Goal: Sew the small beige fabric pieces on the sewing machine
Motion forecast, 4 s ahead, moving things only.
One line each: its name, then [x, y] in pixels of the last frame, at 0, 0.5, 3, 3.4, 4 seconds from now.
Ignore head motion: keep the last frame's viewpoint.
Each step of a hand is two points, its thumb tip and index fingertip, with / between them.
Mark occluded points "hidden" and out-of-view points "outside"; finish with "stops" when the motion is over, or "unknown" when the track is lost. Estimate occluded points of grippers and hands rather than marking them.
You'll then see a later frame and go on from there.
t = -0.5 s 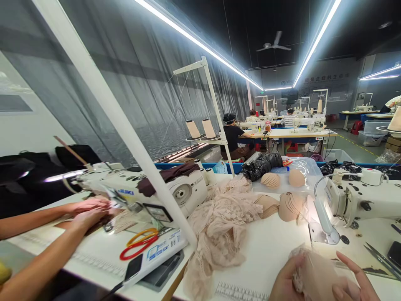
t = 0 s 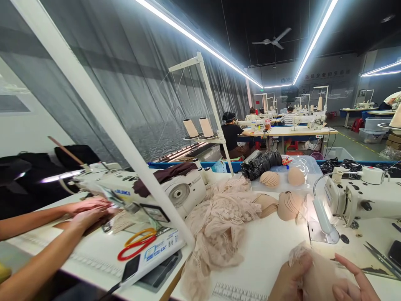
beige lace fabric piece: [321, 274] [338, 274] [330, 255] [336, 255] [334, 249]

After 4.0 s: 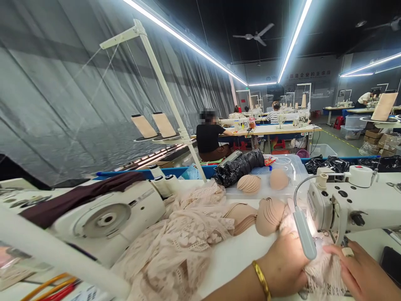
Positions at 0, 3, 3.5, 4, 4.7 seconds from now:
beige lace fabric piece: [323, 269] [320, 259] [294, 228] [267, 210] [261, 217]
left hand: [307, 271]/[308, 269] [321, 288]/[313, 287] [310, 263]/[306, 265] [295, 214]/[297, 210] [278, 242]/[281, 245]
right hand: [344, 263]/[326, 247] [338, 277]/[332, 288] [331, 266]/[319, 261] [328, 262]/[319, 256] [330, 261]/[320, 258]

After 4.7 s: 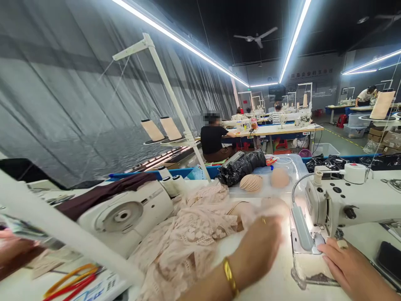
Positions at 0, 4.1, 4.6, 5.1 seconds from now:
beige lace fabric piece: [262, 213] outside outside outside
sheer beige fabric piece: hidden hidden [292, 267] [287, 252]
metal thread snips: hidden [360, 266] [337, 275] [307, 285]
left hand: [278, 237]/[281, 240] outside [291, 282]/[304, 280] outside/[299, 263]
right hand: [328, 256]/[320, 253] [371, 276]/[363, 274] unknown

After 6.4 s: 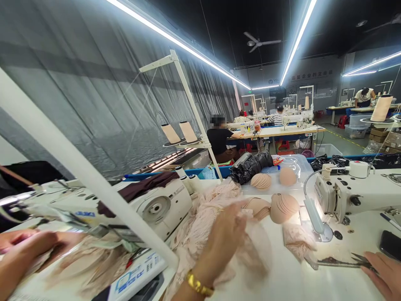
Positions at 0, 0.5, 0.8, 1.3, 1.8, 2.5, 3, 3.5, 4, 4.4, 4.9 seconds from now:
beige lace fabric piece: [251, 247] [229, 217] stops
sheer beige fabric piece: [299, 241] [294, 230] [288, 275] [296, 293] [291, 269] [291, 269] [289, 266] [306, 282] [290, 231] [292, 230] [287, 239]
beige foam bra cup: [286, 207] [286, 207] [286, 207] [286, 207] [290, 206] [284, 223] outside [304, 268] [309, 237] [319, 241] [322, 242]
left hand: [253, 221]/[254, 210] [285, 224]/[291, 223] outside [287, 274]/[290, 256] [295, 220]/[296, 206] [264, 223]/[263, 226] outside/[281, 288] [285, 271]/[285, 267] [310, 266]/[310, 270] [312, 250]/[311, 260] [319, 251]/[316, 253]

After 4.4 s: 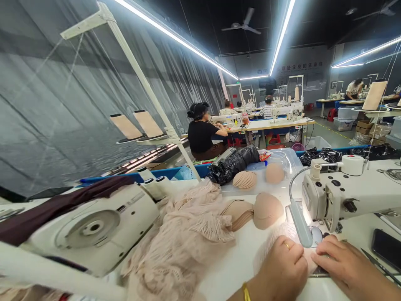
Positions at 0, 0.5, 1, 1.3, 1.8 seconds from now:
sheer beige fabric piece: [279, 237] [272, 249] [268, 236] stops
left hand: [300, 261]/[299, 274] [308, 262]/[305, 264] [302, 245]/[300, 251] [302, 240]/[300, 244] [301, 245]/[304, 248]
right hand: [329, 261]/[311, 262] [335, 261]/[309, 255] [329, 253]/[309, 241] [328, 250]/[311, 239] [332, 254]/[312, 243]

